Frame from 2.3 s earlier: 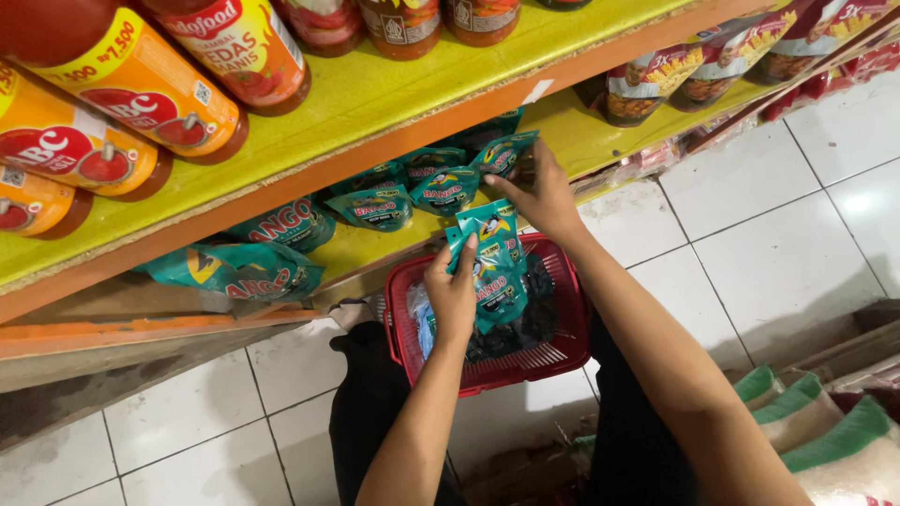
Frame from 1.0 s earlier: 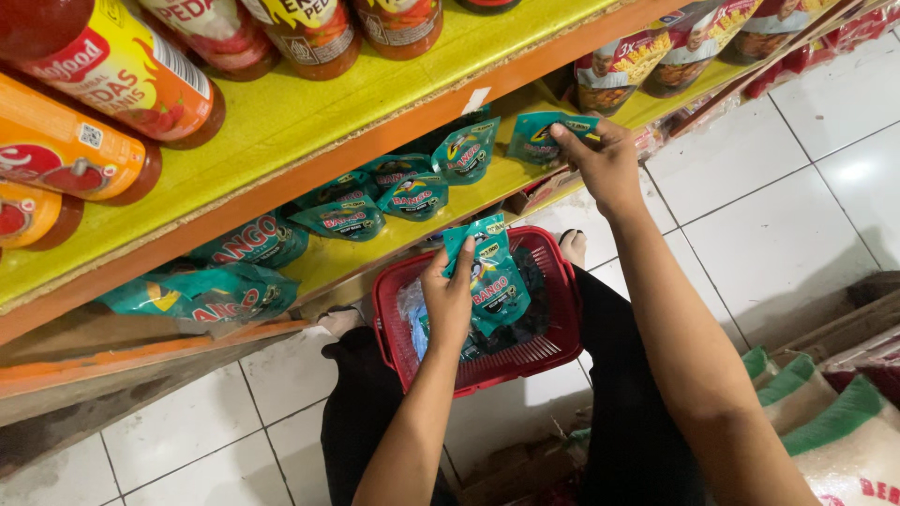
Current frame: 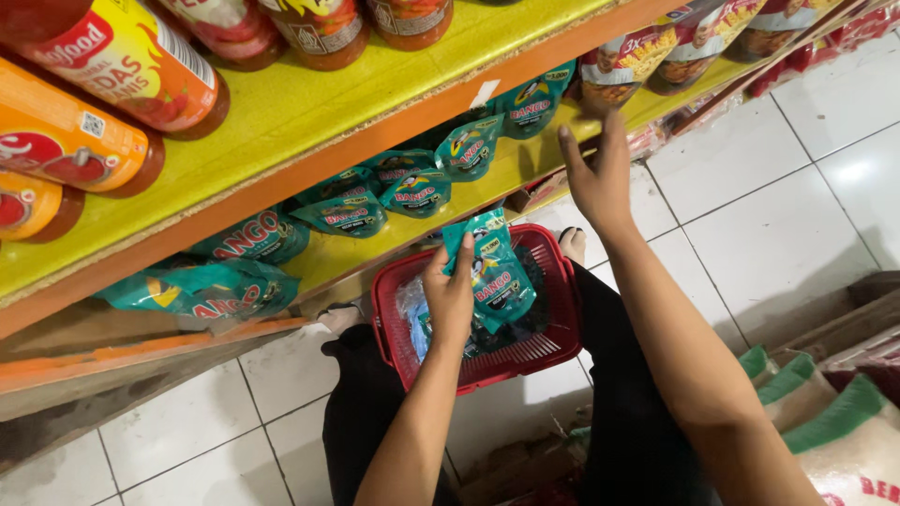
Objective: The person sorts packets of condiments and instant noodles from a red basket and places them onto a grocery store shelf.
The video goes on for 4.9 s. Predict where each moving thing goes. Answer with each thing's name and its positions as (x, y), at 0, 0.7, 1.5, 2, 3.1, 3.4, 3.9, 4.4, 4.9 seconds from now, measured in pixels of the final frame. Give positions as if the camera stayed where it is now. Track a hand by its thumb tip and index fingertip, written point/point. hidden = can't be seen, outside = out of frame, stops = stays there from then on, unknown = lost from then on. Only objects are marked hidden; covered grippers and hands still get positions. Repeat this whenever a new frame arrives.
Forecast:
small green Bango pouch: (494, 273) (508, 242) (536, 120) (533, 106) hidden hidden hidden hidden hidden
small green Bango pouch: hidden (510, 275) (484, 260) (478, 260) (543, 112) (528, 135) stops
left hand: (468, 239)/(480, 236) (492, 253)/(492, 246) (462, 242)/(473, 229) (447, 234)/(471, 224) (453, 229)/(495, 229) (436, 229)/(471, 229) (399, 273)/(428, 275) (404, 289)/(426, 290) (414, 286)/(434, 288)
right hand: (563, 130)/(581, 105) (532, 210)/(537, 217) (544, 145)/(567, 127) (522, 201)/(531, 191) (541, 149)/(578, 97) (556, 185)/(573, 171) (483, 295)/(479, 271) (469, 308)/(456, 283) (461, 313)/(446, 286)

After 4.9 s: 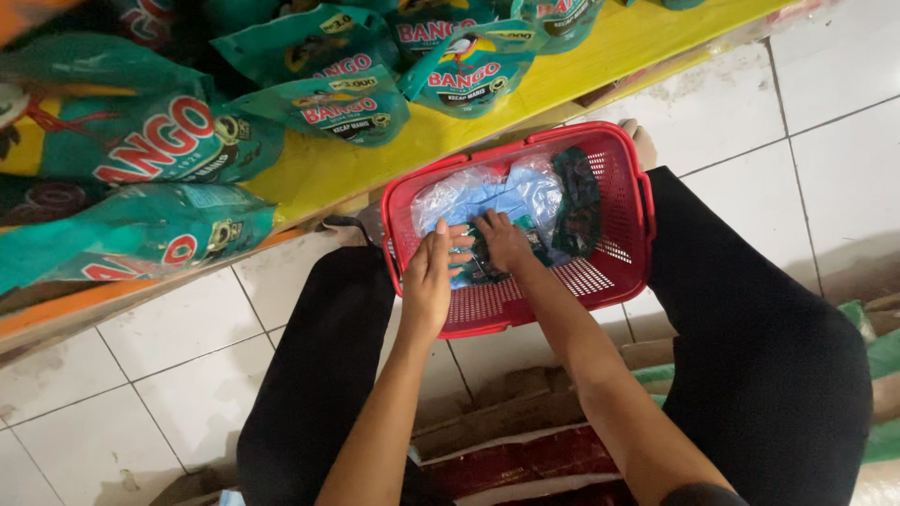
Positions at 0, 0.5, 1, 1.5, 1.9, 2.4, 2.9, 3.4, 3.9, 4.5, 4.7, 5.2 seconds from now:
small green Bango pouch: hidden hidden hidden hidden (489, 322) (568, 416) (604, 347) (582, 306) (602, 293) (604, 297) (601, 297) (647, 270)
left hand: (439, 229)/(464, 230) (449, 220)/(472, 222) (463, 219)/(487, 222) (472, 206)/(502, 209) (489, 200)/(517, 197) (543, 263)/(546, 231) (570, 233)/(571, 222) (573, 220)/(553, 204) (571, 230)/(570, 221) (577, 226)/(588, 201) (563, 216)/(577, 185) (600, 271)/(593, 220)
right hand: (491, 250)/(477, 218) (483, 248)/(472, 219) (480, 252)/(475, 239) (490, 263)/(483, 253) (507, 286)/(491, 277) (619, 244)/(604, 242) (621, 189)/(617, 176) (608, 202)/(583, 180) (621, 199)/(586, 180) (593, 217)/(576, 195) (615, 198)/(585, 184) (640, 188)/(608, 200)

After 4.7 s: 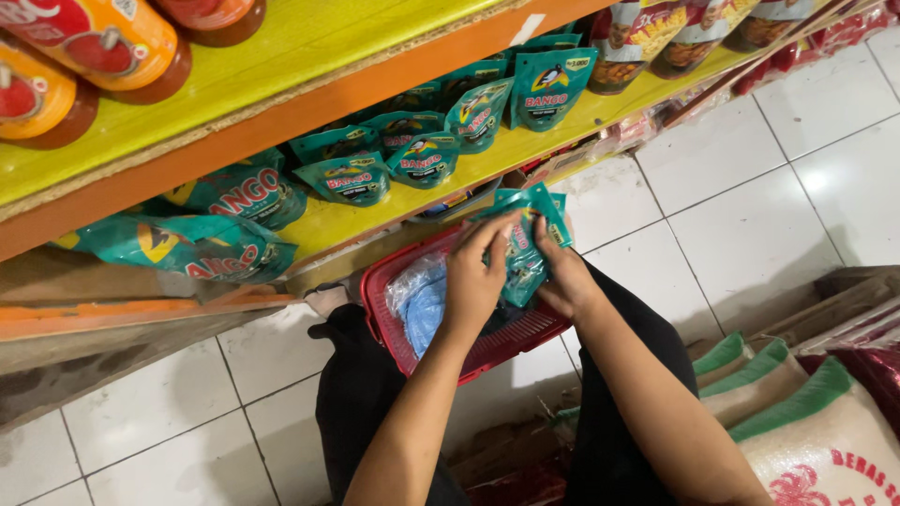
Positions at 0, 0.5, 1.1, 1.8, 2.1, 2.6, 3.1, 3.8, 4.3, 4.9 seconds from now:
small green Bango pouch: (526, 242) (546, 224) (589, 107) (556, 76) (559, 61) (559, 61) (559, 61) (559, 61) hidden hidden
small green Bango pouch: hidden (536, 277) (524, 250) (502, 238) (496, 231) (520, 216) (546, 111) (562, 101) stops
small green Bango pouch: hidden hidden (516, 198) (482, 194) (479, 184) (487, 187) (484, 211) (491, 210) (505, 122) (500, 116)
left hand: (506, 230)/(513, 210) (535, 268)/(528, 239) (523, 250)/(520, 224) (498, 238)/(493, 220) (495, 229)/(488, 209) (489, 208)/(494, 198) (458, 207)/(469, 201) (467, 206)/(480, 199) (447, 196)/(458, 173) (441, 192)/(465, 178)
right hand: (542, 227)/(521, 221) (556, 217)/(538, 228) (589, 129)/(590, 138) (539, 120)/(579, 79) (548, 137)/(618, 84) (543, 181)/(541, 190) (559, 129)/(582, 117) (537, 182)/(535, 166) (512, 153)/(533, 125) (492, 154)/(548, 102)

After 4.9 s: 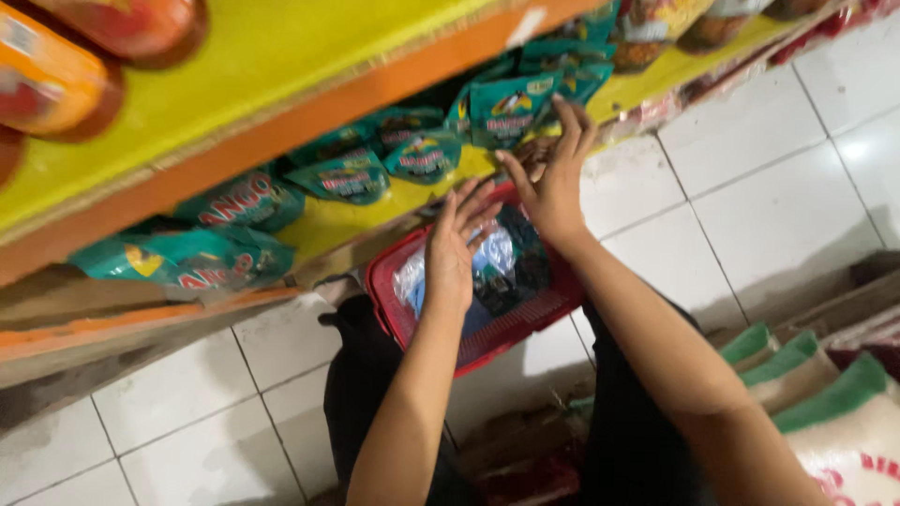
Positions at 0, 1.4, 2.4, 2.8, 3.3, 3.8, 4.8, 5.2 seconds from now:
small green Bango pouch: hidden hidden (464, 267) (486, 257) (543, 219) (508, 237) (556, 217) (511, 146)
bunch of small green Bango pouches: (512, 273) (505, 255) (471, 278) (494, 264) (536, 260) (510, 263) (473, 247) (474, 252)
left hand: (448, 195)/(474, 178) (496, 252)/(507, 250) (492, 249)/(503, 246) (509, 258)/(497, 239) (538, 284)/(516, 250) (486, 244)/(497, 240) (438, 228)/(456, 260) (437, 231)/(463, 236)
right hand: (502, 152)/(561, 96) (512, 252)/(517, 240) (481, 277)/(488, 272) (484, 259)/(488, 255) (540, 232)/(543, 231) (558, 288)/(562, 261) (573, 207)/(576, 202) (518, 152)/(531, 147)

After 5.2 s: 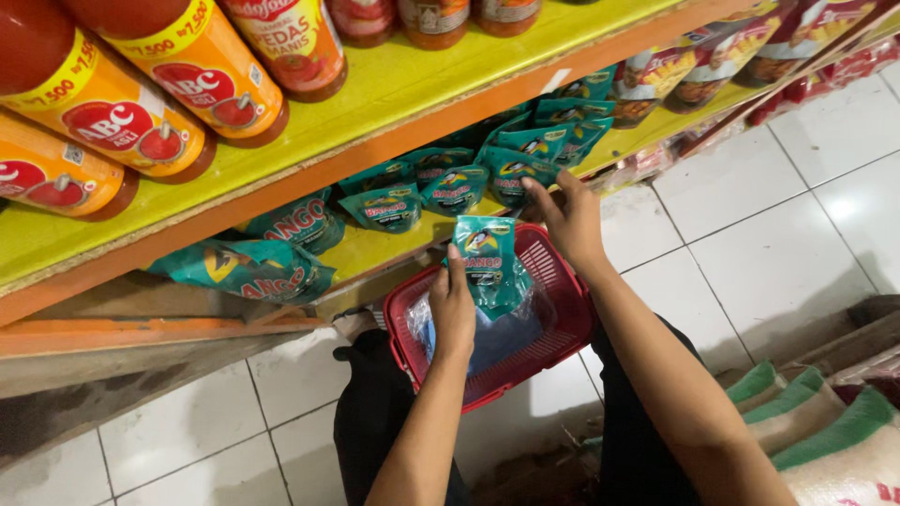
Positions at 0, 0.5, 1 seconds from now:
small green Bango pouch: (519, 177) (515, 162) (510, 152)
right hand: (525, 182)/(536, 178) (500, 189)/(537, 164) (497, 182)/(538, 143)

